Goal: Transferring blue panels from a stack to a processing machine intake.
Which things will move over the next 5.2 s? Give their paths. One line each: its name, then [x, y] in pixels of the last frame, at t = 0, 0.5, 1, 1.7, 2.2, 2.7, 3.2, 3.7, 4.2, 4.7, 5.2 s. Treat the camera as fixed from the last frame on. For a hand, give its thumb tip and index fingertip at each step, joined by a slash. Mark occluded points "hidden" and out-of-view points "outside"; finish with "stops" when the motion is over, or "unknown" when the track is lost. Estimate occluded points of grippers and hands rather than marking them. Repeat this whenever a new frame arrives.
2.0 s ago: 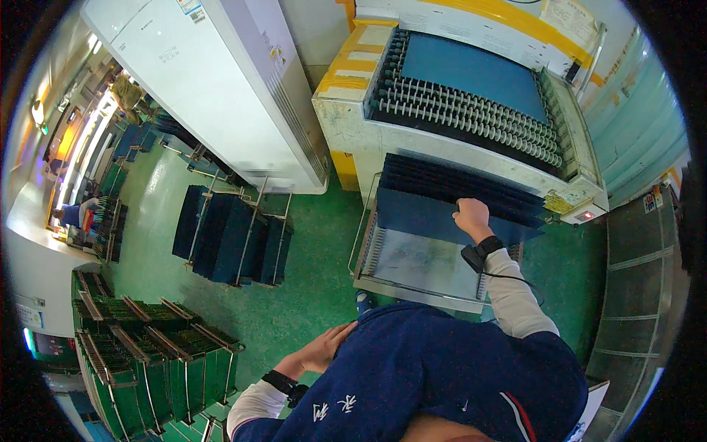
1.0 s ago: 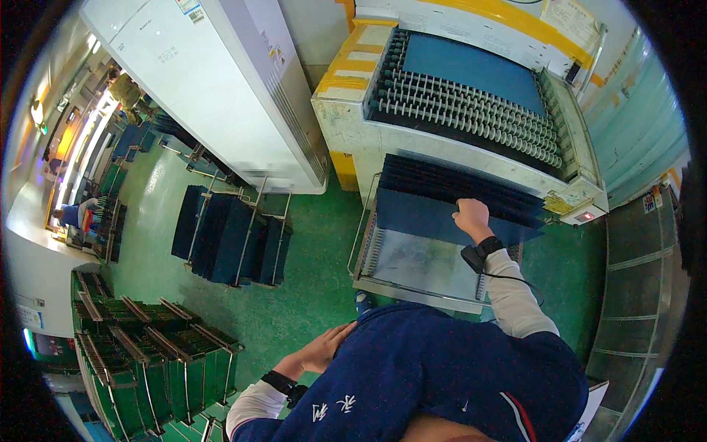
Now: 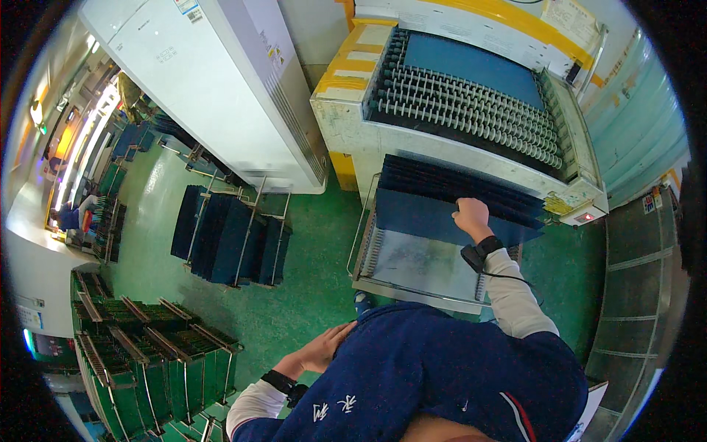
blue rectangular panel: [447, 219] [448, 220] [447, 220] [448, 224] [449, 232] [457, 255] [484, 131] [481, 121] [476, 110] stops
right hand: [454, 216]/[459, 209] [454, 216]/[459, 209] [455, 216]/[459, 207] [454, 216]/[459, 207] [454, 219]/[458, 210] [487, 203]/[492, 189] [541, 177]/[541, 169] [508, 156]/[506, 159] [497, 151]/[490, 161] [467, 183]/[466, 189] [459, 218]/[465, 213]

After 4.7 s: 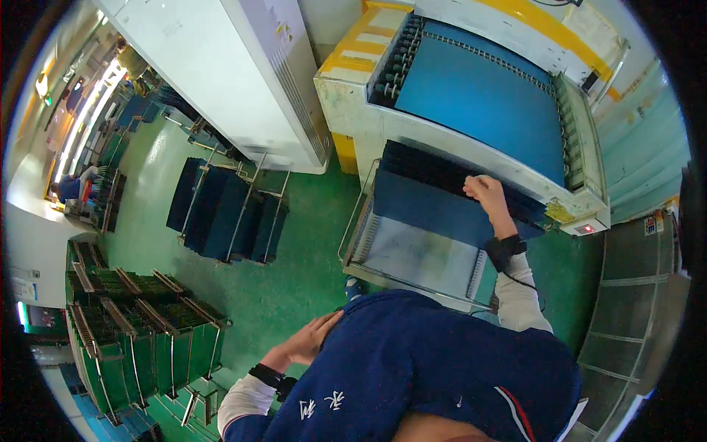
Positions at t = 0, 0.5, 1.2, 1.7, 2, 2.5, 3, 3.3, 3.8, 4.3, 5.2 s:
right hand: [468, 178]/[466, 184] [457, 213]/[464, 208] [458, 207]/[465, 201] stops

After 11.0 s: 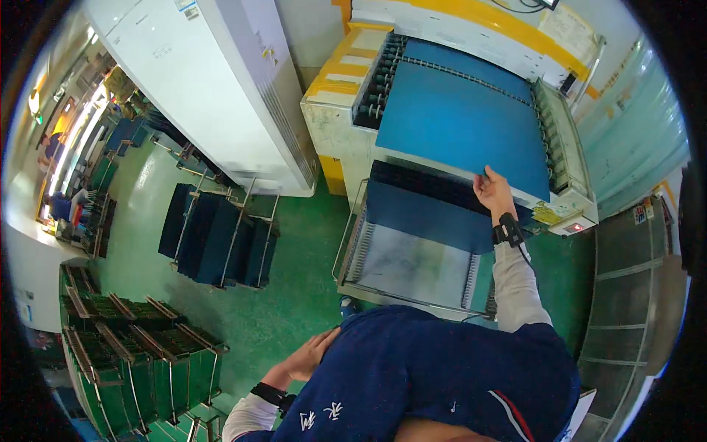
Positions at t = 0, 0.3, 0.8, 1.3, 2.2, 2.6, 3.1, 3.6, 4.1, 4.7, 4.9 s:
right hand: [487, 167]/[485, 171] [487, 164]/[483, 169] [465, 181]/[461, 186] [445, 213]/[450, 206] stops

